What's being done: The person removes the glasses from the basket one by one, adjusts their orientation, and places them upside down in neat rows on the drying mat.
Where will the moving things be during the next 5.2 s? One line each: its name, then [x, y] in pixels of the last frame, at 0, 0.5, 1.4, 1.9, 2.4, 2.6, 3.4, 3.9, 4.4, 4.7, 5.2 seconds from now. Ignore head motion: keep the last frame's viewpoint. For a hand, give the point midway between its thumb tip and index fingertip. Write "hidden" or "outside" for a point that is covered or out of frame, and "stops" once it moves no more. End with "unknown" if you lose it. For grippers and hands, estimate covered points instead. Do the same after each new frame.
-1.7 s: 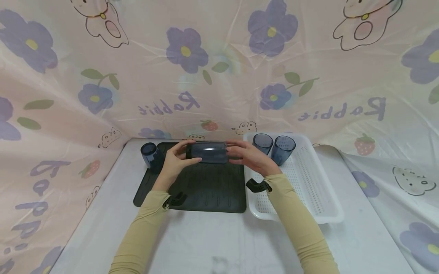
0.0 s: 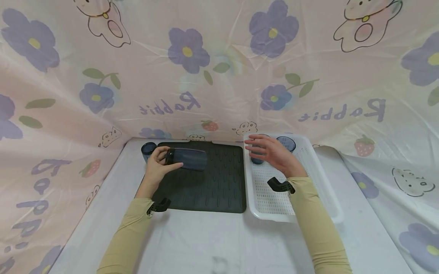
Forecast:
dark blue translucent glass: [187, 159] [184, 161] [181, 162] [181, 162] [180, 161] [179, 161] [177, 161] stops
right hand: [254, 138] [260, 137] [276, 140] [282, 141] [287, 142] [289, 142] [293, 142] [297, 141] [300, 142] stops

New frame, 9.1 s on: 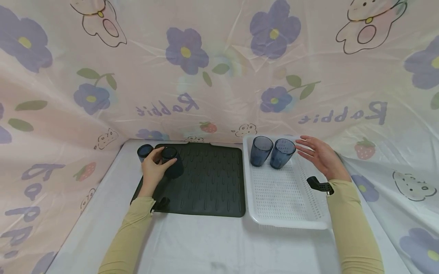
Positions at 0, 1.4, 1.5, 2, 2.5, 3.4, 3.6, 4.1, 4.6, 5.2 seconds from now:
dark blue translucent glass: [283, 153] [283, 153] [283, 153] [283, 153] [283, 153] [281, 154] [281, 154] [282, 157] [286, 160] [291, 162]
right hand: [307, 138] [300, 140] [299, 140] [294, 141] [290, 143] [286, 147] [285, 147] [287, 150] [291, 152] [297, 154]

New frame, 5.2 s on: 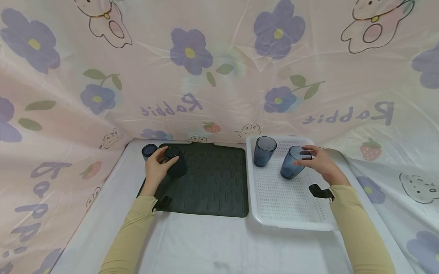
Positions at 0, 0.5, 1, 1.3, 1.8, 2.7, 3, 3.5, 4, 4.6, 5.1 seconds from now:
dark blue translucent glass: [295, 162] [297, 159] [294, 154] [290, 150] [280, 149] [258, 149] [252, 151] [244, 151] [240, 149] [236, 149] [235, 150]
left hand: [173, 152] [173, 152] [173, 152] [173, 151] [173, 151] [171, 152] [170, 151] [174, 151] [189, 150] [208, 155] [218, 159]
right hand: [301, 154] [307, 151] [307, 146] [303, 143] [295, 142] [271, 141] [264, 142] [257, 143] [255, 141] stops

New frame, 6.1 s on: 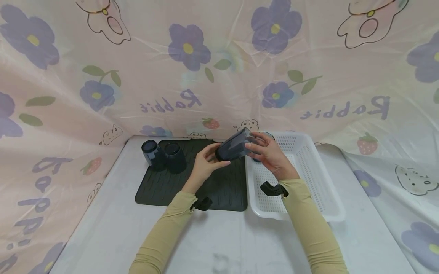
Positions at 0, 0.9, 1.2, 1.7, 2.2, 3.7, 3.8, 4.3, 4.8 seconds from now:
dark blue translucent glass: [234, 145] [230, 149] [227, 151] [223, 154] [218, 154] [197, 155] [196, 155] [194, 156] [193, 158]
left hand: [226, 153] [221, 153] [217, 152] [213, 149] [208, 150] [190, 151] [190, 151] [191, 150] [194, 152]
right hand: [252, 139] [249, 144] [247, 149] [243, 154] [246, 153] [273, 149] [274, 149] [279, 150] [280, 151]

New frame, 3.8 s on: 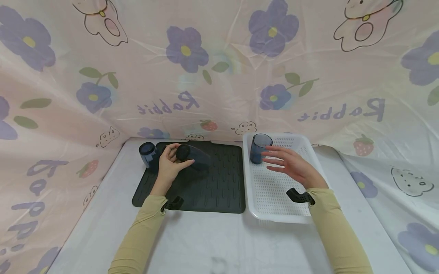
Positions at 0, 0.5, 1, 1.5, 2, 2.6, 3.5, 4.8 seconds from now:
right hand: [272, 151] [276, 152] [278, 153] [278, 152] [278, 152] [277, 153] [278, 151] [282, 146]

